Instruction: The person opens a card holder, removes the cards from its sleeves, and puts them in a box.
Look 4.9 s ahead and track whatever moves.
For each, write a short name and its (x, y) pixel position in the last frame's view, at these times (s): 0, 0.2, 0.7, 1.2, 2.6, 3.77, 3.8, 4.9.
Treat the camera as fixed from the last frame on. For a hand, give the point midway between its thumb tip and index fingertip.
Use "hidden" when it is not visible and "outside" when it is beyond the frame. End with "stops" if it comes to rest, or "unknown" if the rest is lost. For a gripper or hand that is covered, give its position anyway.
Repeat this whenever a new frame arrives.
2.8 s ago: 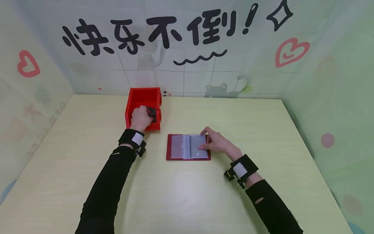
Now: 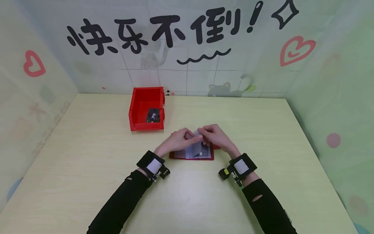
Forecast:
left hand: (194, 137) (193, 136) (186, 136) (182, 134) (192, 141) (190, 138) (190, 138) (191, 143)
right hand: (197, 134) (195, 133) (191, 139) (194, 143) (201, 146) (199, 143) stops

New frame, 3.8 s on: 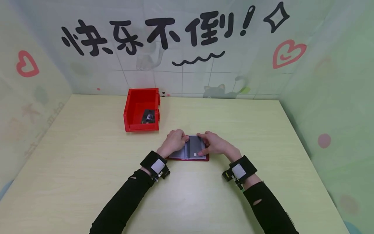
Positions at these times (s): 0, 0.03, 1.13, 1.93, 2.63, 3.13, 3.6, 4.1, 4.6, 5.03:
plain dark card: (196, 147) (196, 147) (194, 146) (186, 145) (175, 141) (162, 134) (149, 124) (145, 115) (147, 111) (149, 114)
left hand: (185, 139) (185, 139) (186, 143) (179, 140) (171, 133) (158, 126) (146, 117) (141, 108) (142, 106) (146, 109)

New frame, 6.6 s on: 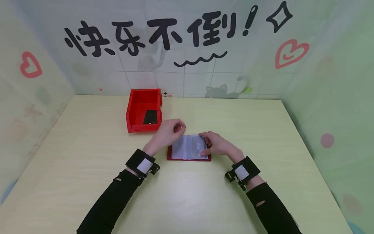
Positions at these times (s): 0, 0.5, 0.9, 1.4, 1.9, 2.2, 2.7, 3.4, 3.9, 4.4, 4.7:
left hand: (183, 129) (190, 147) (189, 147) (189, 139) (186, 135) (182, 134) (179, 135) (185, 142) (190, 138) stops

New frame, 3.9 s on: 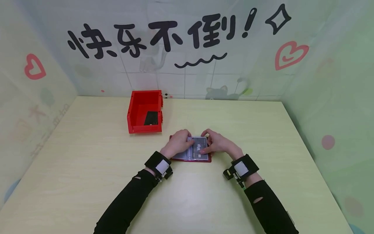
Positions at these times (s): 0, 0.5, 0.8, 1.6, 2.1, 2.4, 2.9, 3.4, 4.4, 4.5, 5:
black VIP card: (200, 148) (200, 148) (200, 149) (200, 148) (200, 148) (200, 148) (200, 148) (199, 147) (195, 148) (194, 148) (190, 147)

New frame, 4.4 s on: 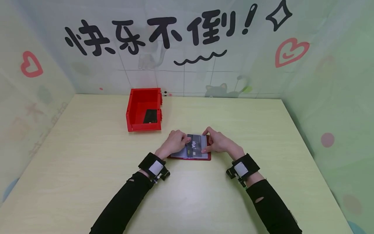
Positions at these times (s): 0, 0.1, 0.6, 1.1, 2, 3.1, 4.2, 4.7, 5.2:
black VIP card: (195, 146) (194, 146) (190, 145) (182, 142) (153, 121) (148, 112) (151, 117) stops
left hand: (187, 142) (186, 142) (187, 140) (179, 134) (150, 114) (146, 109) (149, 113) (181, 134) (189, 146)

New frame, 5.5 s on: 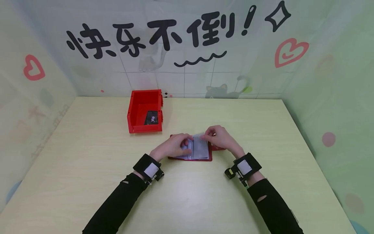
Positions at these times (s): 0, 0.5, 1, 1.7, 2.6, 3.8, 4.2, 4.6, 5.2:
left hand: (190, 145) (191, 138) (183, 135) (182, 138) (190, 138) (189, 138) (188, 138) (192, 136) (194, 134)
right hand: (201, 138) (193, 137) (191, 143) (197, 145) (201, 146) stops

